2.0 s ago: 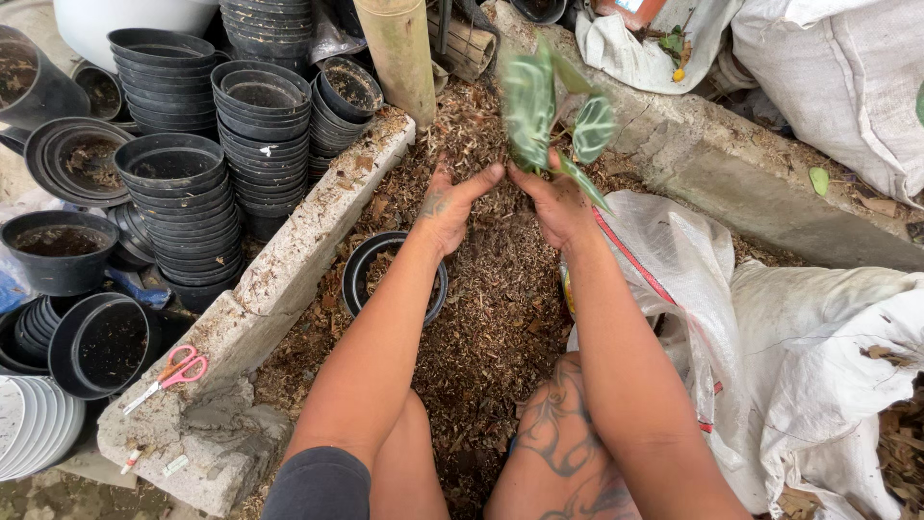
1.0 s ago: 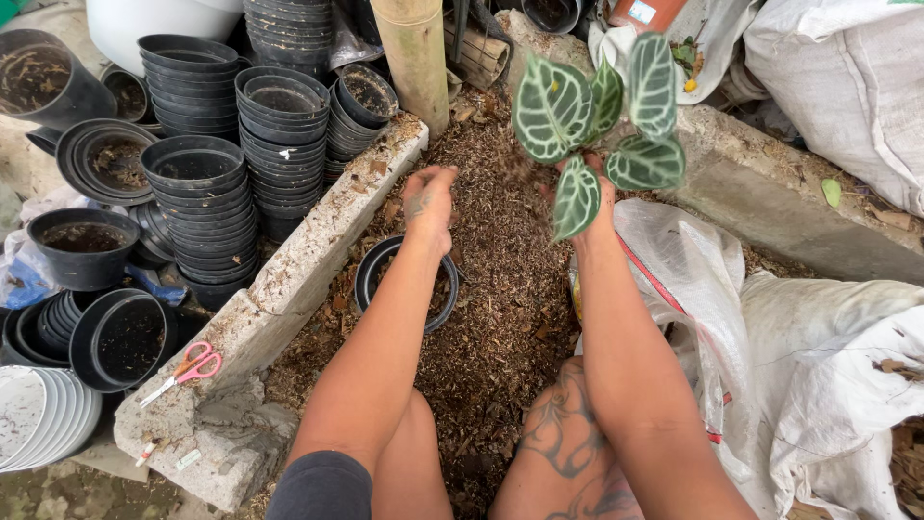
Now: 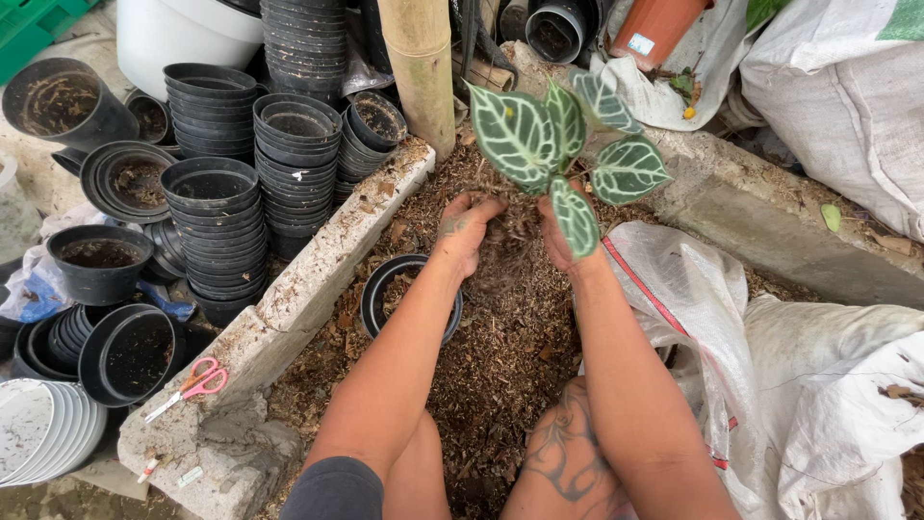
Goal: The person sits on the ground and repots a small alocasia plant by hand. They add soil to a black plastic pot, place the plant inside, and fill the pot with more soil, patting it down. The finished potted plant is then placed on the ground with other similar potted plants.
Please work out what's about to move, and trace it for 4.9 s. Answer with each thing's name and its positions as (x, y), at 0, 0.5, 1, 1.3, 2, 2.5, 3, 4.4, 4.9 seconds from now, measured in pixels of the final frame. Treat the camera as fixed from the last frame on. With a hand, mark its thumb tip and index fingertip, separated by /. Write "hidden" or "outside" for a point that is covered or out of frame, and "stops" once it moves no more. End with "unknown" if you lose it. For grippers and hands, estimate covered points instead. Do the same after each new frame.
alocasia plant with white-veined leaves: (556, 159) (575, 164) (586, 160) (579, 155) (591, 142) (463, 189) (404, 202) (396, 282) (399, 288)
left hand: (505, 198)/(497, 188) (503, 206)/(470, 163) (490, 192)/(474, 170) (496, 205)/(483, 171) (439, 180)/(426, 161) (303, 269)/(281, 227) (241, 335)/(235, 287) (375, 279)/(392, 276) (375, 279)/(394, 275)
right hand: (534, 197)/(544, 185) (575, 178)/(565, 169) (564, 185)/(575, 170) (562, 183)/(567, 172) (565, 194)/(574, 172) (471, 232)/(477, 184) (418, 256)/(402, 227) (462, 300)/(483, 272) (478, 389)/(447, 357)

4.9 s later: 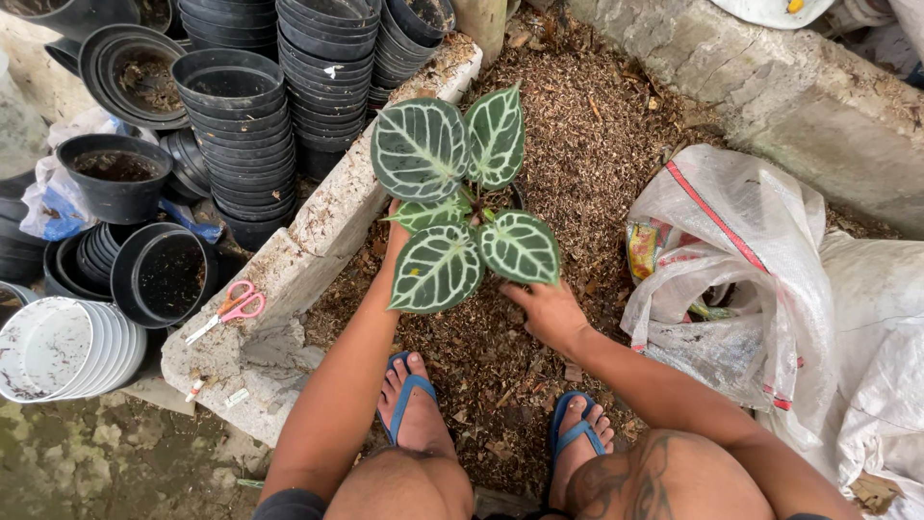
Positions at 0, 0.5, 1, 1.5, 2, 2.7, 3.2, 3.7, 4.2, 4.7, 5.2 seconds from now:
white woven sack with red stripe: (726, 274) (726, 274) (726, 274) (726, 274) (726, 274) (726, 274) (726, 274) (766, 264) (735, 256) stops
left hand: (433, 191)/(453, 187) (435, 195)/(457, 194) (431, 201)/(451, 198) (438, 201)/(452, 196) (423, 199)/(433, 189) (447, 187)/(455, 177) (445, 177)/(456, 175) unknown
right hand: (542, 313)/(508, 280) (512, 206)/(516, 158) (497, 179)/(475, 160) (491, 191)/(473, 184) (516, 195)/(501, 188) (518, 364)/(503, 359) (609, 268)/(631, 260) (701, 212)/(743, 214) (650, 214)/(652, 224) (638, 192)/(640, 193) (602, 233)/(605, 203)

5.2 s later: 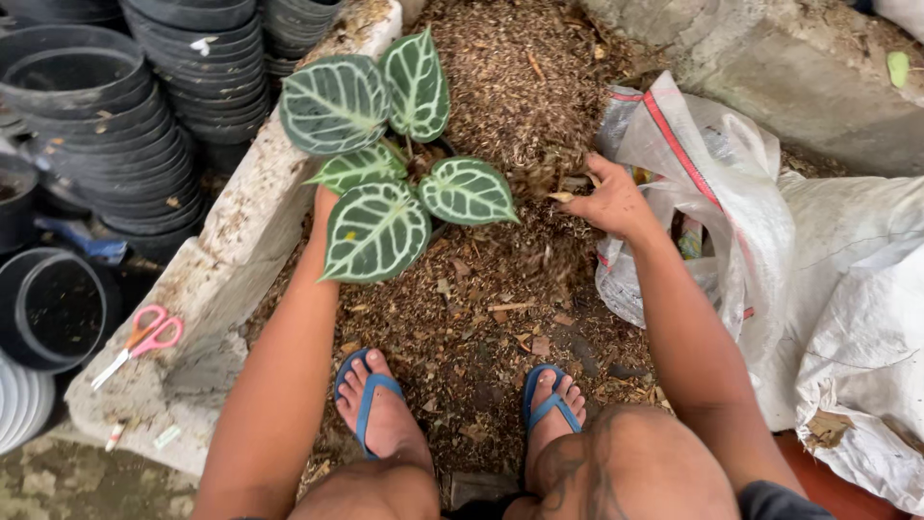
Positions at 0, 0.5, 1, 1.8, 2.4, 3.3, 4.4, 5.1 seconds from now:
alocasia plant with white-veined leaves: hidden (393, 156) (390, 154) (383, 148) (382, 143) (392, 132) (407, 179) (402, 187)
right hand: (556, 207)/(557, 171) (586, 214)/(598, 214) (512, 266)/(531, 227) (479, 282)/(461, 229) (456, 259)/(414, 188) (441, 249)/(395, 214) (408, 285)/(393, 267) (500, 205)/(517, 169)

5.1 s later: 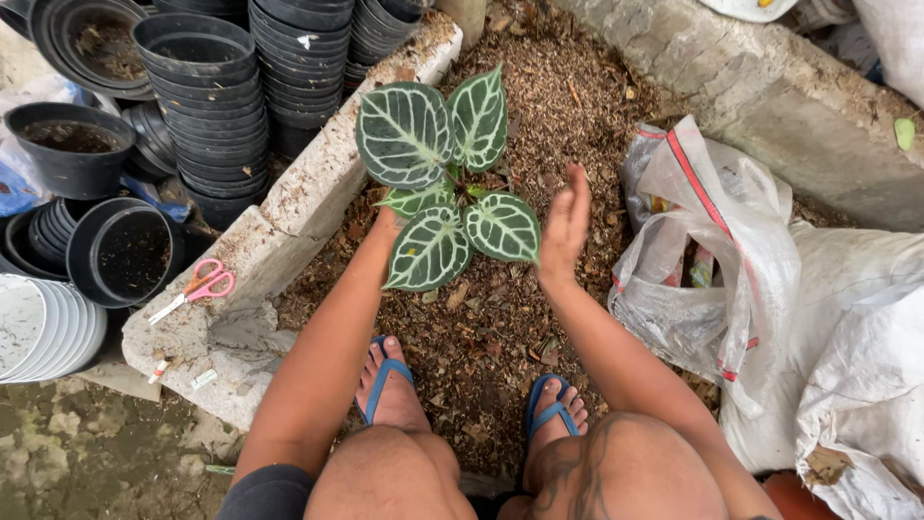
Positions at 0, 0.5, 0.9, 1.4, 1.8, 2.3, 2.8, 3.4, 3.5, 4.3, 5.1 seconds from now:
alocasia plant with white-veined leaves: (445, 181) (443, 175) (446, 178) (440, 182) (438, 188) (438, 198) (436, 191) (441, 183) (439, 184) (448, 146) (445, 164)
left hand: (415, 167)/(433, 165) (419, 154)/(433, 155) (420, 154)/(439, 154) (432, 166)/(445, 169) (431, 175)/(443, 170) (432, 171)/(446, 170) (430, 166)/(444, 165) (426, 152)/(434, 149) (422, 151)/(431, 151) (429, 152)/(437, 136) (428, 152)/(443, 164)
right hand: (536, 197)/(553, 168) (583, 211)/(614, 219) (553, 230)/(568, 208) (499, 169)/(487, 137) (462, 151)/(448, 122) (478, 168)/(456, 158) (498, 202)/(490, 196) (584, 193)/(569, 179) (592, 210)/(600, 203) (548, 267)/(556, 228) (495, 178)/(488, 159)

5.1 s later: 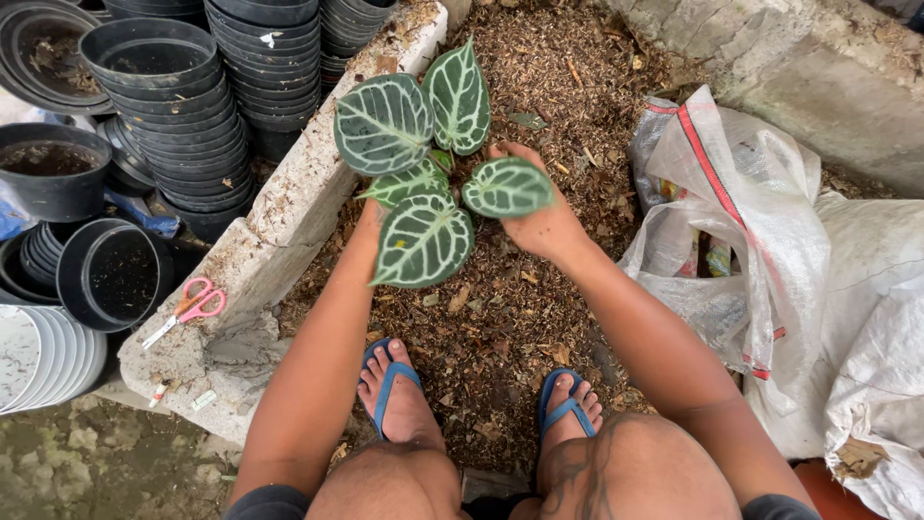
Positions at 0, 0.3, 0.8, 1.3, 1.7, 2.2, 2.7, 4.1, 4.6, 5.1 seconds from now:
alocasia plant with white-veined leaves: (433, 166) (436, 194) (438, 200) (437, 196) (442, 176) (451, 179) (461, 147) (467, 153) (459, 177) (451, 186)
small black plastic pot: (453, 188) (453, 188) (453, 188) (453, 188) (453, 188) (453, 188) (466, 220) (462, 228) (462, 229) (456, 235)
left hand: (414, 154)/(431, 165) (405, 162)/(433, 163) (411, 181)/(421, 167) (407, 163)/(433, 159) (413, 160)/(428, 163) (417, 174)/(428, 173) (446, 146)/(471, 148) (478, 219)/(466, 185) (460, 219)/(449, 195) (444, 250)/(382, 214)
right hand: (486, 180)/(477, 159) (480, 192)/(480, 134) (475, 167)/(463, 160) (470, 179)/(456, 158) (505, 211)/(487, 180) (584, 225)/(615, 210) (565, 297)/(569, 258) (490, 240)/(474, 222) (492, 264)/(486, 243) (511, 257)/(503, 227)

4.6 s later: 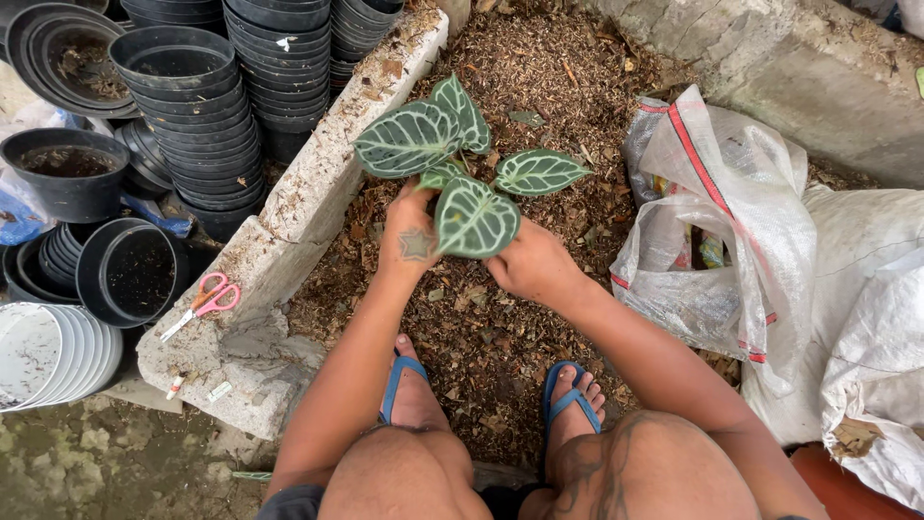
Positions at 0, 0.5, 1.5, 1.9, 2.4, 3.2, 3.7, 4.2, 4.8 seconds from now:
alocasia plant with white-veined leaves: (462, 166) (454, 176) (452, 195) (453, 206) (452, 197) (450, 214) (455, 196) stops
left hand: (463, 208)/(452, 185) (447, 239)/(388, 206) (401, 193)/(417, 181) (422, 191)/(418, 164) (422, 202)/(414, 178) (433, 201)/(422, 160) (447, 214)/(417, 153) (439, 199)/(429, 149) (450, 204)/(441, 169)
right hand: (494, 249)/(489, 228) (513, 241)/(504, 212) (519, 191)/(512, 168) (489, 227)/(481, 208) (576, 223)/(604, 221) (492, 173)/(471, 159) (479, 193)/(460, 174) (503, 178)/(490, 165) (494, 205)/(481, 190)

